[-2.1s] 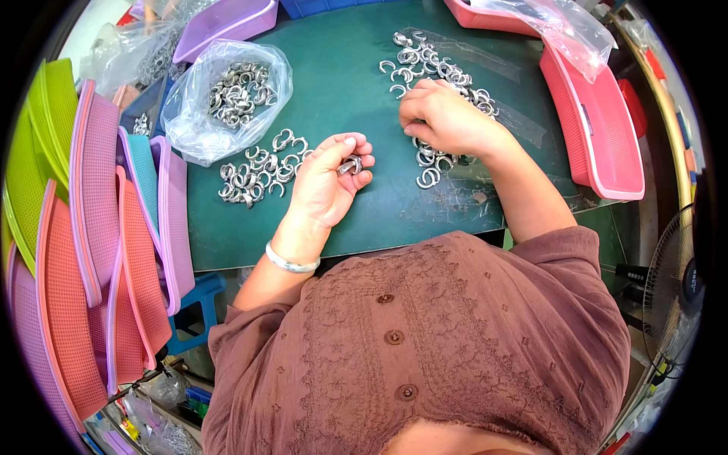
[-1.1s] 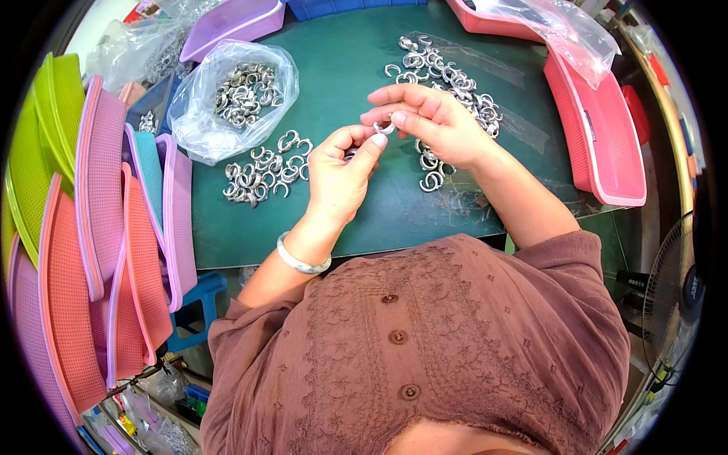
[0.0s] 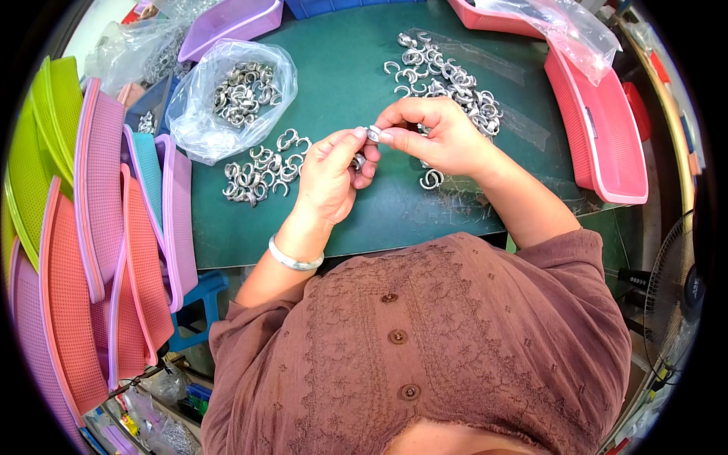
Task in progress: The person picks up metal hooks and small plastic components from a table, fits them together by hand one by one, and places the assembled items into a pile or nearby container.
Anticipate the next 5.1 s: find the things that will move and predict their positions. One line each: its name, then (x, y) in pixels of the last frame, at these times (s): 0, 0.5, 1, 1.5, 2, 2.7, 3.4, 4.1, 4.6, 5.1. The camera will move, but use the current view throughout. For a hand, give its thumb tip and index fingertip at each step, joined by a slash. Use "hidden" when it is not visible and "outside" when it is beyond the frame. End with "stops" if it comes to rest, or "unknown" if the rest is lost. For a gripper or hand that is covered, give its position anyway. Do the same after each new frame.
silver C-shaped metal hook: (373, 134) (375, 133) (379, 130) (381, 131) (377, 132) (376, 128) (369, 131) (354, 160) stops
left hand: (356, 130)/(371, 142) (362, 133)/(376, 146) (359, 130)/(370, 141) (371, 129)/(370, 144) (366, 119)/(370, 139) (359, 123)/(369, 146) (363, 143)/(366, 132) (263, 80)/(244, 71) (214, 58)/(211, 63) (317, 138)/(300, 105)
right hand: (386, 138)/(381, 133) (385, 136)/(384, 136) (388, 127)/(384, 133) (386, 131)/(379, 140) (385, 129)/(381, 144) (386, 125)/(381, 134) (394, 118)/(383, 108) (397, 110)/(391, 105) (405, 98)/(398, 92) (506, 172)/(508, 157)

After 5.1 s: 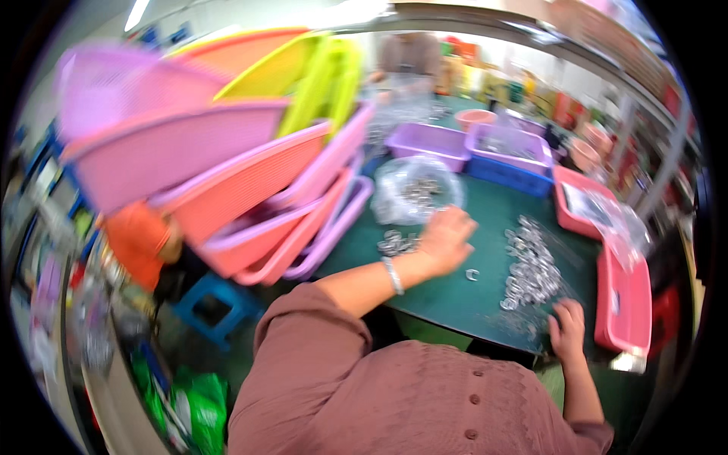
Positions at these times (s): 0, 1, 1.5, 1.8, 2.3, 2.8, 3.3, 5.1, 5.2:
left hand: (467, 249)/(472, 225) (429, 298)/(432, 261) (422, 283)/(418, 247) (421, 282)/(415, 246) (420, 280)/(416, 245) (427, 282)/(426, 248) (434, 298)/(439, 269) (452, 275)/(459, 270) (448, 273)/(456, 268)
right hand: (553, 320)/(558, 309) (566, 347)/(577, 332) (562, 348)/(575, 333) (563, 347)/(575, 328) (563, 346)/(575, 329) (572, 342)/(581, 330) (582, 340)/(588, 323) unknown

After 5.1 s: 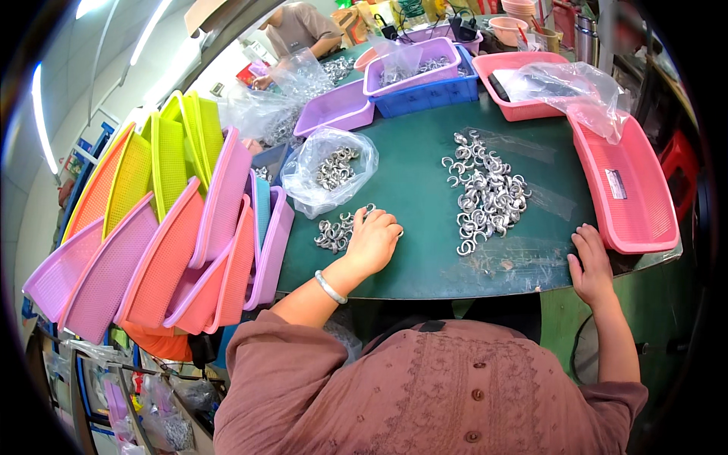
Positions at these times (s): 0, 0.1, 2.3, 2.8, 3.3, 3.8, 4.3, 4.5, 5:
large pile of silver metal hooks: (487, 191) (487, 191) (487, 191) (487, 191) (487, 191) (495, 208) (478, 213) stops

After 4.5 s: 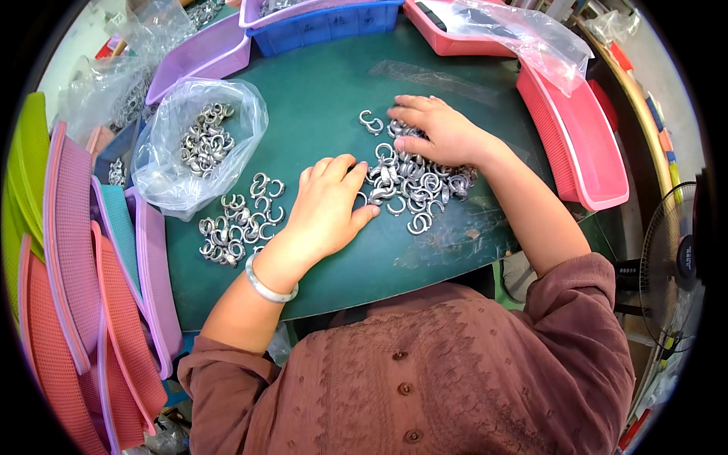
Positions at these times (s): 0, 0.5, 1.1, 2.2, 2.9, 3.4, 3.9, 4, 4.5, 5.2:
silver C-shaped metal hook: hidden hidden (359, 155) (358, 146) (361, 146) (361, 147) (366, 142) (366, 144) (358, 151) (356, 147)
left hand: (370, 210)/(364, 167) (370, 218)/(367, 183) (354, 162)/(349, 139) (351, 157)/(359, 147) (353, 157)/(362, 149) (354, 157)/(366, 150) (356, 153)/(355, 145) (357, 154)/(355, 148) (342, 144)/(348, 153) (339, 143)/(349, 146)
right hand: (402, 145)/(394, 109) (378, 164)/(358, 154) (384, 154)/(374, 147) (372, 153)/(378, 148) (373, 152)/(378, 150) (374, 153)/(377, 149) (378, 145)/(372, 144) (377, 148)/(371, 148) (371, 160)/(376, 162) (371, 153)/(376, 157)

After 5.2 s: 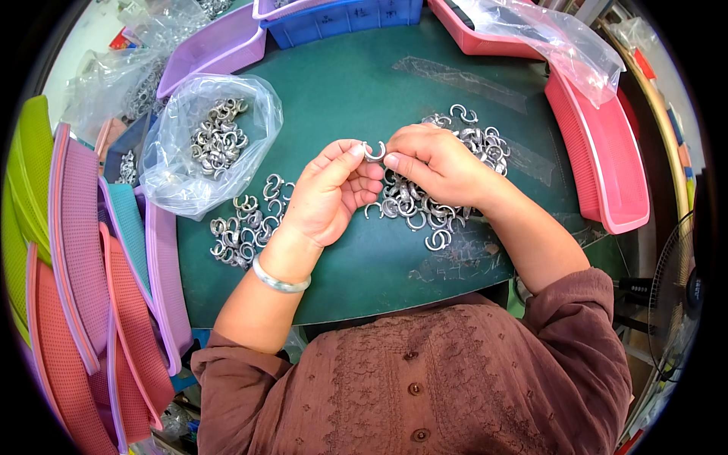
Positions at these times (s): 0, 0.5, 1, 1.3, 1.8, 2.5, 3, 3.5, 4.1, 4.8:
silver C-shaped metal hook: (374, 152) (377, 152) (380, 151) (346, 164) hidden hidden hidden hidden hidden (355, 194)
silver C-shaped metal hook: hidden hidden hidden (408, 137) (396, 149) (380, 163) (374, 162) (376, 154) stops
left hand: (356, 148)/(367, 152) (357, 150)/(371, 144) (375, 164)/(368, 130) (351, 167)/(363, 138) (372, 161)/(376, 150) (374, 175)/(370, 152) (363, 162)/(360, 158) (360, 153)/(369, 159) (356, 145)/(373, 158) (362, 143)/(384, 173)
right hand: (391, 161)/(395, 164) (396, 156)/(394, 152) (407, 137)/(394, 131) (418, 139)/(408, 129) (412, 147)/(399, 144) (398, 173)/(388, 165) (401, 164)/(387, 154) (394, 156)/(389, 148) (392, 155)/(393, 149) (391, 160)/(383, 159)

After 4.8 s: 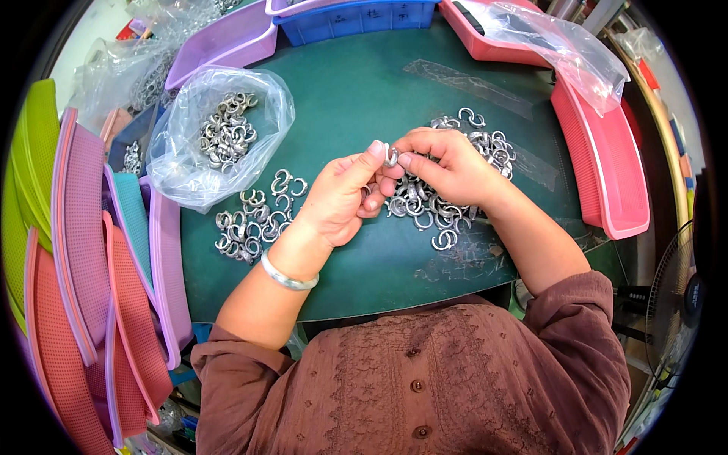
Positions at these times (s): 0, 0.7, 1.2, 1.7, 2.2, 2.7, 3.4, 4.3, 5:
silver C-shaped metal hook: hidden hidden hidden hidden hidden hidden hidden (413, 138) (404, 161)
left hand: (375, 141)/(395, 172) (365, 151)/(393, 162) (370, 166)/(396, 149) (372, 172)/(394, 149) (380, 161)/(393, 137) (389, 157)/(392, 151) (400, 175)/(386, 156) (339, 179)/(329, 160) (404, 173)/(404, 173)
right hand: (402, 159)/(394, 158) (402, 159)/(395, 152) (402, 161)/(391, 147) (403, 174)/(387, 150) (405, 162)/(396, 140) (408, 144)/(398, 142) (412, 152)/(394, 146) (428, 152)/(420, 148) (418, 149)/(410, 147)

